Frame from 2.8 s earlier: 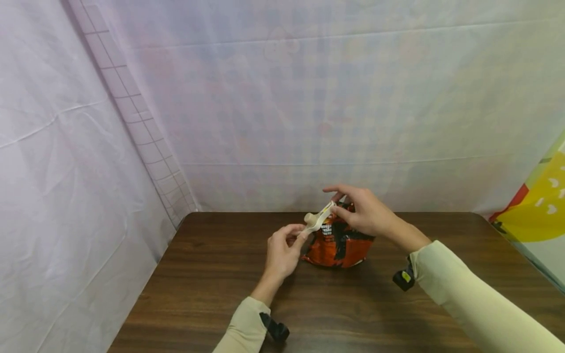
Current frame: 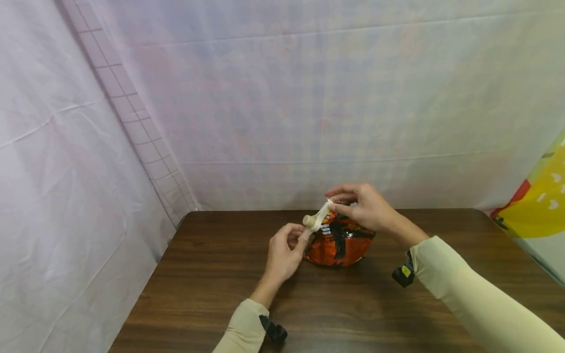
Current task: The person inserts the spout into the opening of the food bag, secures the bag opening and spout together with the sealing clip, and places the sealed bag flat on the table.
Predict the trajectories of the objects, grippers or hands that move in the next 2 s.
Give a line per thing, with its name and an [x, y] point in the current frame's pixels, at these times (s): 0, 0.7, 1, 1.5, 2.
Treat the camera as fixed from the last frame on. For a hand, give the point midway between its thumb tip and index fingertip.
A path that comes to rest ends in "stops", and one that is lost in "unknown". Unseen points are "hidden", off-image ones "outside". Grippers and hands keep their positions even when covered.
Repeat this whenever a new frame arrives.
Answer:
right hand: [334, 201] [334, 199] [340, 201] [358, 209] [370, 222]

